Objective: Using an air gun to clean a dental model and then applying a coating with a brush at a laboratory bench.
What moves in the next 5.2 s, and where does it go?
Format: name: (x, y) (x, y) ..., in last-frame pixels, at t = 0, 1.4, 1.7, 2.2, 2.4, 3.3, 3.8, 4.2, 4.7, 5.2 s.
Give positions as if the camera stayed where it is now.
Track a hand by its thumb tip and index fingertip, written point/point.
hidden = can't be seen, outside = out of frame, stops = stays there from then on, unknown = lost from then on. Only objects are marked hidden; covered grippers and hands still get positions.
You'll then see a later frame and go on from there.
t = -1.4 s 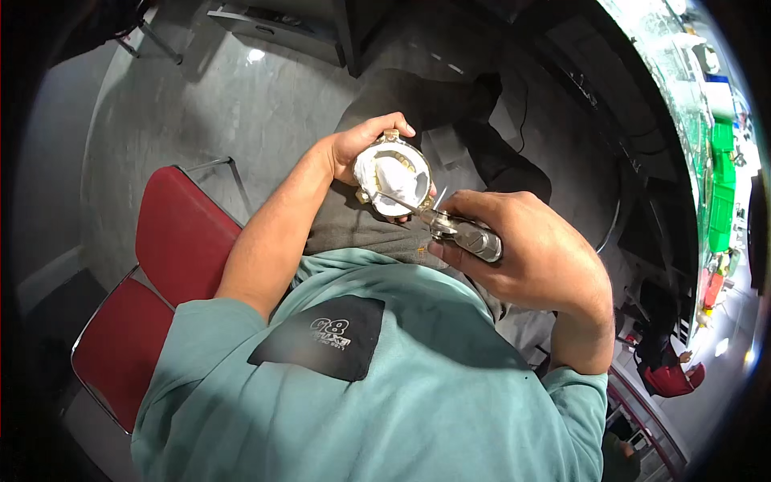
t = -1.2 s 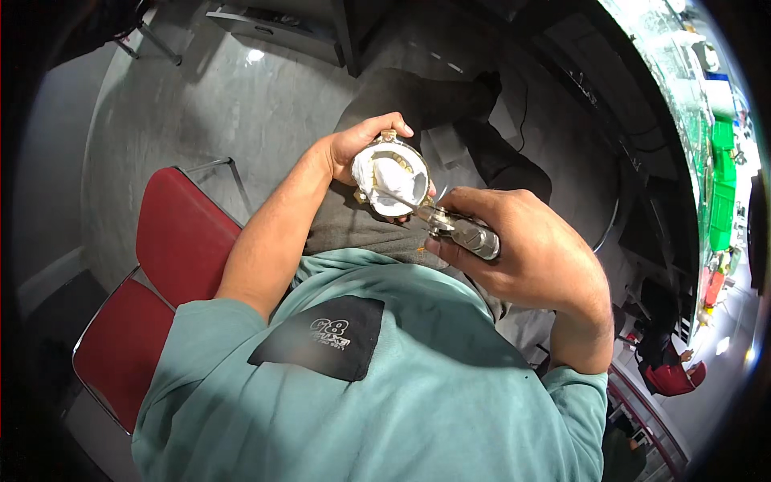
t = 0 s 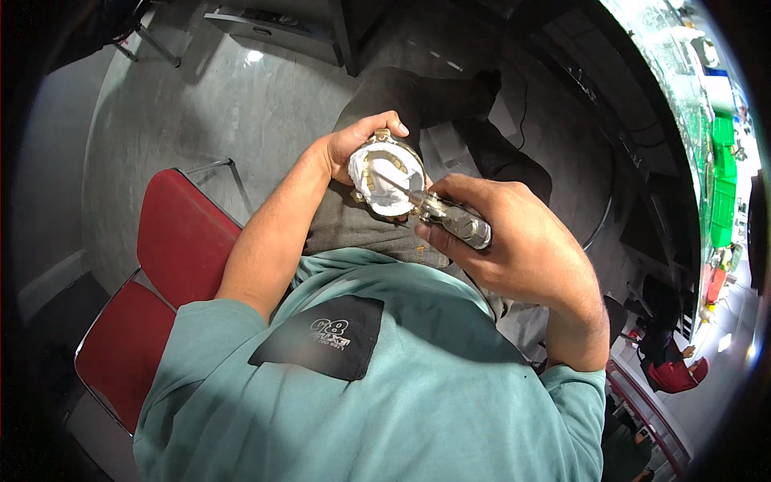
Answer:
brass dental flask with white plaster mold: (388, 176) (393, 167) (392, 167) (392, 166) (393, 167) (391, 166) (394, 167) (396, 172) (393, 170) (385, 153)
metal air gun with long nozzle: (448, 216) (477, 203) (493, 206) (492, 212) (494, 214) (501, 230) (489, 229) (485, 235) (488, 235) (513, 225)
left hand: (406, 126)/(412, 165) (396, 117)/(428, 161) (395, 118)/(430, 166) (396, 117)/(428, 165) (395, 117)/(429, 164) (391, 114)/(432, 166) (394, 118)/(430, 165) (393, 125)/(423, 154) (393, 122)/(431, 164) (377, 103)/(430, 145)
right hand: (426, 232)/(438, 211) (449, 213)/(470, 203) (467, 216)/(485, 206) (466, 226)/(483, 215) (466, 227)/(483, 215) (480, 244)/(489, 231) (472, 244)/(484, 231) (469, 246)/(481, 235) (468, 251)/(479, 239) (482, 246)/(493, 228)

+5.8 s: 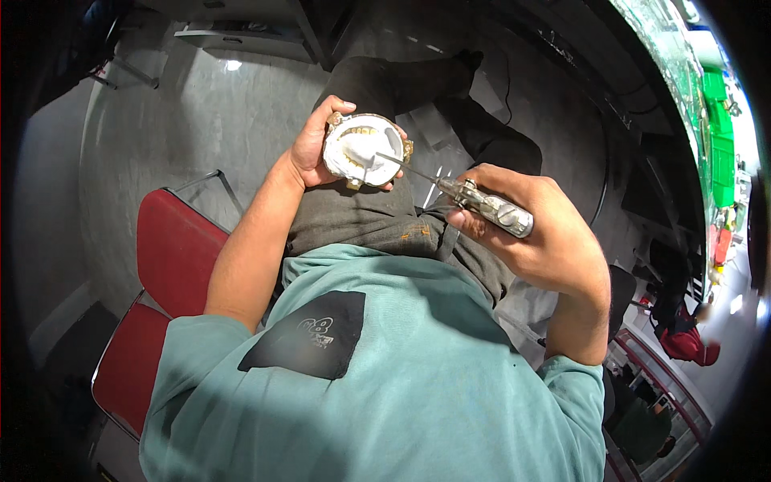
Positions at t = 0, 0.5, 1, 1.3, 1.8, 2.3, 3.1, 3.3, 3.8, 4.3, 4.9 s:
metal air gun with long nozzle: (482, 202) (474, 195) (454, 188) (446, 185) (426, 173) (413, 170) (452, 172) (462, 177) (475, 173) (466, 173) (451, 176)
left hand: (350, 100)/(405, 136) (358, 106)/(402, 139) (361, 107)/(402, 140) (361, 108)/(401, 141) (361, 108)/(392, 139) (364, 106)/(386, 135) (369, 107)/(390, 138) (368, 108)/(392, 140) (367, 108)/(397, 143) (361, 100)/(397, 140) (358, 99)/(402, 141)
right hand: (451, 221)/(468, 204) (445, 216)/(461, 199) (428, 207)/(443, 183) (422, 207)/(438, 183) (407, 194)/(427, 177) (402, 199)/(412, 168) (436, 201)/(445, 175) (442, 203)/(454, 172) (452, 201)/(464, 177) (443, 190)/(456, 173) (431, 196)/(445, 178)

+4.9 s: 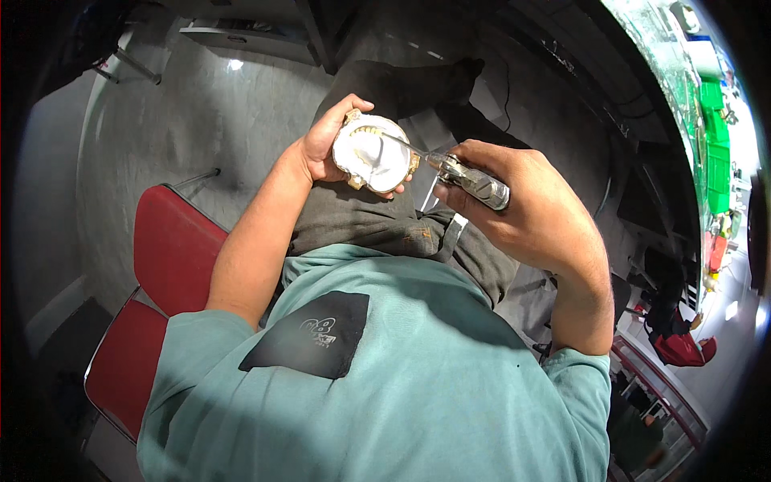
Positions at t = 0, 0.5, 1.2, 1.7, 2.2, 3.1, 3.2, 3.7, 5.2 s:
brass dental flask with white plaster mold: (372, 153) (374, 154) (373, 154) (372, 154) (373, 150) (403, 183) (406, 185) (421, 211) (395, 228)
metal air gun with long nozzle: (465, 178) (453, 173) (447, 169) (447, 171) (473, 166) (464, 114) (460, 116) (452, 111) (566, 238)
left hand: (371, 102)/(412, 146) (374, 103)/(409, 139) (373, 102)/(405, 138) (367, 101)/(404, 137) (365, 102)/(412, 143) (376, 111)/(444, 145) (377, 112)/(446, 143) (395, 113)/(468, 152) (406, 123)/(466, 236)
right hand: (446, 197)/(458, 180) (431, 192)/(451, 175) (424, 187)/(445, 171) (424, 192)/(443, 176) (447, 185)/(456, 166) (431, 149)/(450, 99) (425, 155)/(442, 100) (425, 169)/(427, 82) (559, 317)/(539, 225)

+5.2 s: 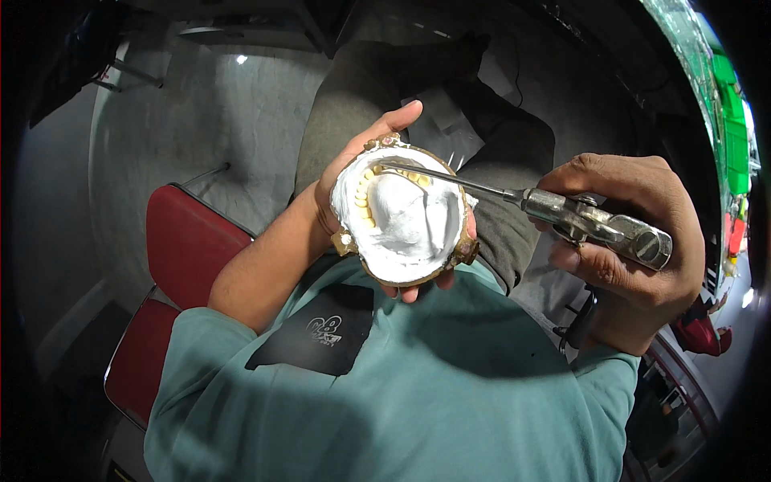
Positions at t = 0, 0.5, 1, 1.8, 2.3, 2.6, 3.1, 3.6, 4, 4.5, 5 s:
brass dental flask with white plaster mold: (399, 213) (394, 219) (384, 241) (383, 253) (382, 245) (384, 246) (371, 206) (361, 162) (358, 157) stops
metal air gun with long nozzle: (584, 222) (581, 226) (567, 234) (580, 240) (570, 263) (573, 266) (565, 276) (515, 247) (506, 244) (503, 253) (499, 254)
left hand: (406, 101)/(475, 220) (410, 106)/(470, 239) (420, 127)/(459, 259) (437, 142)/(439, 215) (445, 157)/(438, 227) (451, 157)/(446, 220) (404, 114)/(412, 189) (335, 84)/(395, 137) (312, 85)/(406, 124) (287, 98)/(398, 114) (292, 106)/(404, 107)
right hand: (574, 316)/(554, 206) (567, 317)/(541, 211) (560, 315)/(530, 218) (577, 320)/(541, 218) (578, 353)/(526, 238) (559, 351)/(518, 243) (566, 343)/(524, 256) (496, 282)/(486, 225) (482, 284)/(480, 222) (491, 286)/(476, 225) (488, 293)/(469, 224)

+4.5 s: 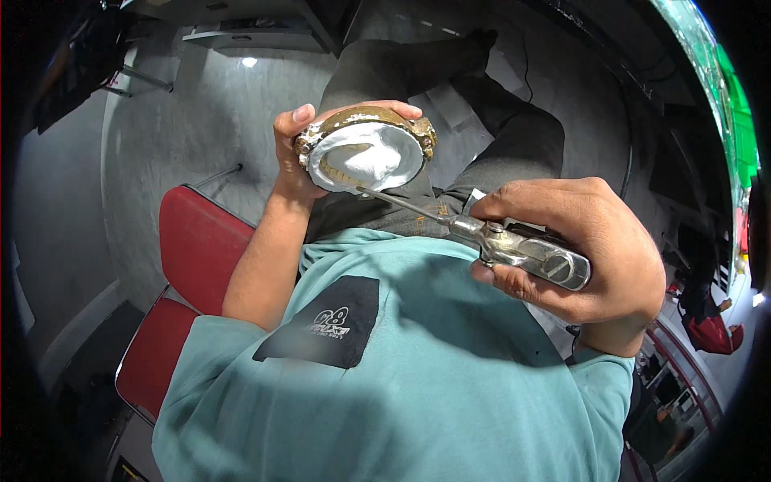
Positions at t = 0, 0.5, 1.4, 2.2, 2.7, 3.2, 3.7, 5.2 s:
brass dental flask with white plaster mold: (365, 152) (368, 149) (384, 151) (397, 145) (398, 144) (397, 143) (398, 141) (394, 136)
metal air gun with long nozzle: (511, 247) (506, 247) (504, 236) (516, 204) (525, 197) (541, 189) (528, 207) (561, 197)
left hand: (293, 98)/(405, 111) (298, 105)/(410, 104) (315, 104)/(427, 98) (333, 106)/(411, 103) (337, 104)/(417, 98) (346, 107)/(422, 95) (352, 112)/(418, 95) (349, 126)/(407, 87)
right hand: (499, 281)/(483, 218) (495, 287)/(475, 217) (487, 277)/(470, 210) (493, 246)/(486, 177) (504, 244)/(496, 172) (514, 238)/(510, 169) (507, 255)/(500, 188) (520, 261)/(521, 175)

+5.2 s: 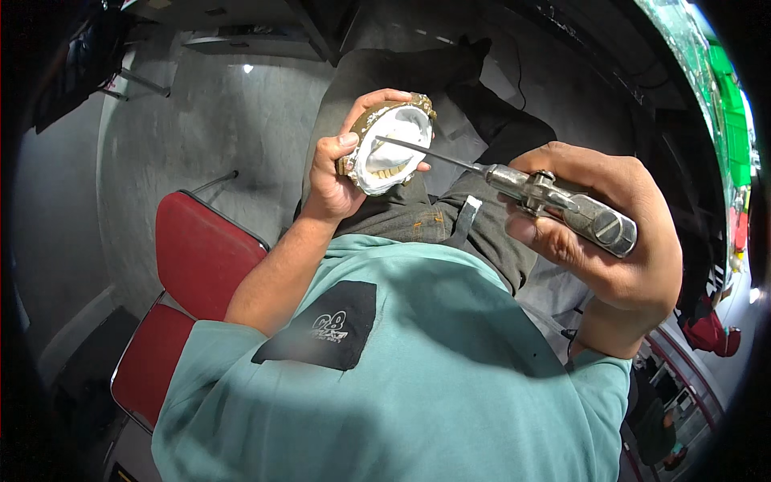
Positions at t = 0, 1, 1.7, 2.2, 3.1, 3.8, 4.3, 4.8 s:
brass dental flask with white plaster mold: (392, 145) (389, 142) (382, 139) (374, 135) (376, 124) (379, 134) (377, 137) (374, 144)
metal air gun with long nozzle: (553, 202) (518, 228) (513, 234) (510, 239) (554, 202) (553, 200) (541, 191) (540, 213)
left hand: (348, 135)/(404, 96) (344, 120)/(406, 96) (331, 114)/(402, 92) (317, 108)/(394, 85) (316, 105)/(393, 64) (322, 114)/(394, 81) (323, 110)/(398, 86) (318, 109)/(404, 95)
right hand: (514, 264)/(514, 182) (502, 263)/(489, 206) (495, 271)/(488, 216) (488, 271)/(485, 225) (531, 236)/(525, 188) (526, 227)/(529, 187) (520, 204)/(521, 164) (526, 251)/(516, 188)

